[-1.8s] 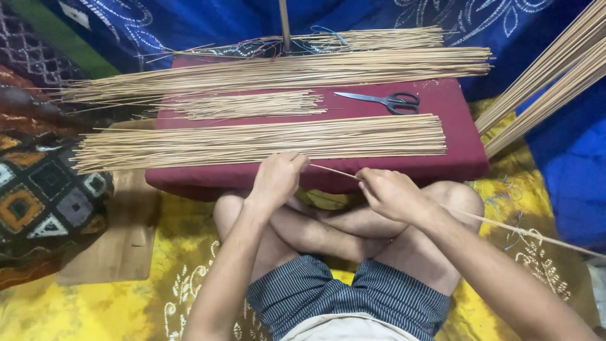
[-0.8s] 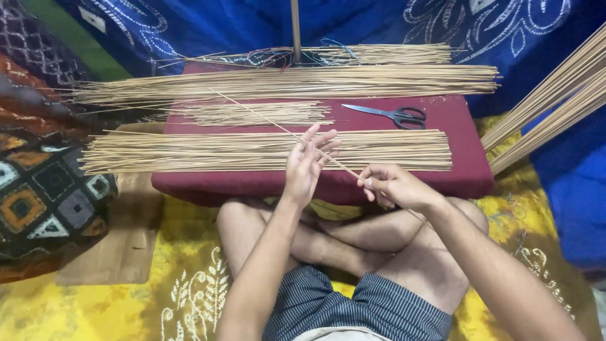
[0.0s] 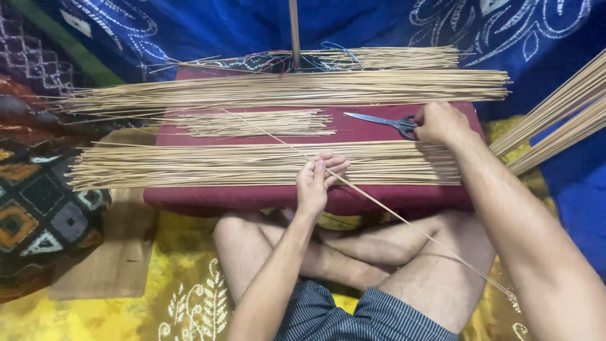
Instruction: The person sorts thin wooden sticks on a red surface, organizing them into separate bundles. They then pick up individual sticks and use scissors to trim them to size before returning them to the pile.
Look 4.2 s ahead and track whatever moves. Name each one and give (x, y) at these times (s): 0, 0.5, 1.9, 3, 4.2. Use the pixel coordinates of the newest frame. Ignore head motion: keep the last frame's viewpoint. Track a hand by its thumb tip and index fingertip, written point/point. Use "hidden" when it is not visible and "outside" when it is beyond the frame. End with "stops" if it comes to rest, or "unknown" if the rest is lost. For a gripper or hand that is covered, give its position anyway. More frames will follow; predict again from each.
black-handled scissors: (396, 124) (396, 122) (345, 154) (349, 157) (387, 114)
long thin wooden stick: (379, 204) (383, 206) (386, 213) (387, 218) (424, 246)
left hand: (318, 161)/(328, 153) (324, 159)/(335, 152) (330, 162)/(343, 155) stops
right hand: (417, 131)/(416, 125) (420, 139)/(418, 123) (367, 162)/(380, 145) (366, 170)/(379, 146) (408, 124)/(412, 113)

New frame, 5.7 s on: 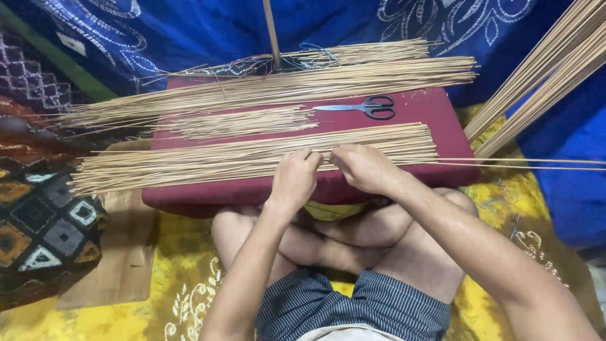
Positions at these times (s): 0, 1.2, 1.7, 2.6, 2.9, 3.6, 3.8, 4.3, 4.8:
long thin wooden stick: (464, 161) (309, 155) (270, 160) (275, 160) hidden hidden hidden hidden hidden
left hand: (318, 162)/(319, 164) (288, 159)/(290, 156) (308, 151)/(311, 152) (328, 145)/(330, 143) (329, 150)/(330, 144) (313, 153)/(314, 150) (308, 154)/(308, 151) (286, 153)/(287, 150) (233, 145)/(235, 143)
right hand: (341, 162)/(335, 163) (382, 150)/(382, 150) (411, 145)/(406, 142) (433, 141)/(435, 132) (442, 144)/(445, 134) (412, 176)/(440, 145) (413, 176)/(441, 145) (383, 154)/(403, 120) (293, 140)/(296, 118)

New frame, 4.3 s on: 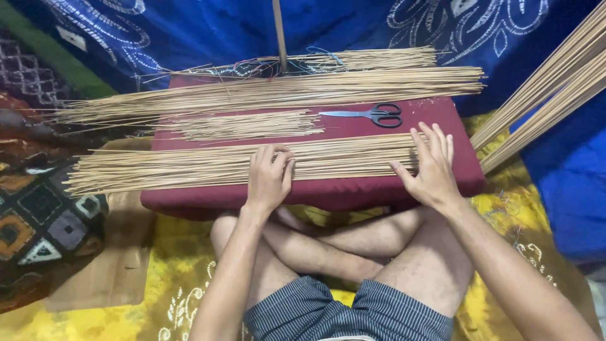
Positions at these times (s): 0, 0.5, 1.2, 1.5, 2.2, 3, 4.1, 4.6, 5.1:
long thin wooden stick: hidden hidden hidden hidden hidden (298, 111) (310, 118) (276, 176) (260, 180)
short thin wooden stick piece: (223, 92) (223, 92) (214, 84) (223, 87) (260, 124) (260, 124) hidden hidden hidden
left hand: (292, 160)/(293, 157) (239, 151)/(240, 149) (233, 150)/(232, 148) (233, 150)/(231, 148) (237, 153)/(237, 154) (256, 131)/(255, 130) (292, 132)/(295, 127) (313, 171)/(311, 172) (332, 178)/(330, 176)
right hand: (391, 165)/(412, 131) (299, 147)/(303, 125) (227, 100)/(240, 103) (240, 97)/(244, 106) (323, 111)/(323, 108) (326, 110)/(327, 108) (353, 115)/(350, 113) (366, 171)/(361, 166) (357, 176)/(354, 173)

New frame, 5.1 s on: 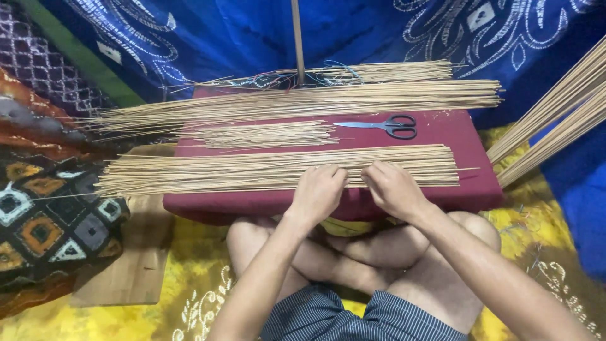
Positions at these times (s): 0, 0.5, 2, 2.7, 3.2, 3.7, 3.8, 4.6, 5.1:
long thin wooden stick: (275, 180) (266, 178) (273, 173) (251, 190) (264, 212) (276, 213) (275, 215) (282, 211) (302, 192)
left hand: (343, 181)/(342, 179) (324, 167)/(325, 165) (323, 163)/(321, 159) (339, 189)/(340, 184) (356, 198)/(352, 203) (362, 197)/(359, 210) (363, 199)/(358, 212) (377, 194)/(374, 203) (327, 191)/(329, 191)
right hand: (368, 180)/(365, 176) (416, 165)/(414, 163) (447, 159)/(445, 153) (448, 179)/(451, 170) (456, 183)/(459, 170) (459, 185)/(463, 171) (459, 185)/(464, 171) (401, 200)/(393, 195) (425, 189)/(420, 187)

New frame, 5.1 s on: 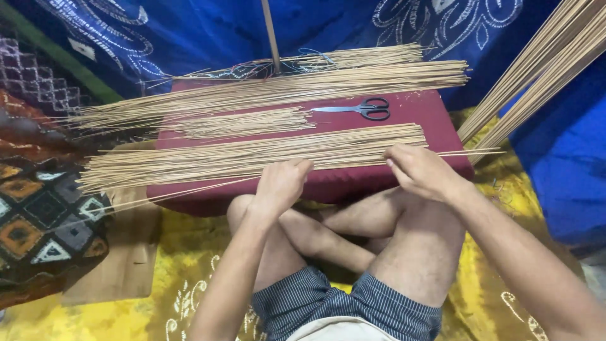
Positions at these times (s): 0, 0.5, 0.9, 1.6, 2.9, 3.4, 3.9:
long thin wooden stick: (279, 174) (350, 158) (377, 172) (389, 186) (343, 172) (335, 168) (328, 171)
left hand: (304, 173)/(306, 173) (290, 171)/(294, 167) (308, 177)/(312, 174) (302, 179)/(305, 180) (271, 134)/(278, 123) (266, 140)/(276, 135) (278, 149)/(288, 145)
right hand: (395, 165)/(391, 163) (396, 159)/(386, 156) (355, 176)/(350, 174) (337, 181)/(332, 180) (358, 178)/(352, 179) (357, 150)/(352, 151) (378, 113)/(376, 106)

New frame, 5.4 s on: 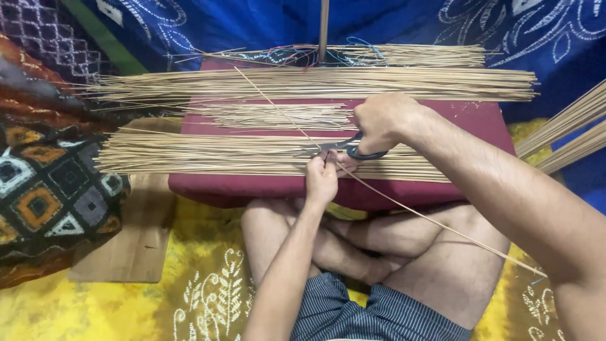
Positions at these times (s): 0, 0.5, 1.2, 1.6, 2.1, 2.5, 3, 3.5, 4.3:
black-handled scissors: (345, 146) (344, 146) (416, 115) stops
long thin wooden stick: (383, 196) (431, 227) (429, 229) (419, 217) (438, 191) (458, 196) (491, 175) (441, 162) (348, 160)
left hand: (327, 153)/(339, 155) (333, 153)/(345, 151) (326, 150)/(339, 143) (319, 141)/(333, 134) (249, 133)/(260, 123) (250, 134)/(269, 131) (350, 170)/(353, 166) (296, 160)/(299, 159) (315, 166)/(319, 164)
right hand: (363, 155)/(373, 143) (363, 149)/(368, 135) (435, 128)/(440, 115) (374, 163)/(371, 168) (378, 173)/(379, 189) (379, 175)/(373, 186) (367, 173)/(366, 178) (420, 166)/(416, 167) (431, 163)/(432, 162)

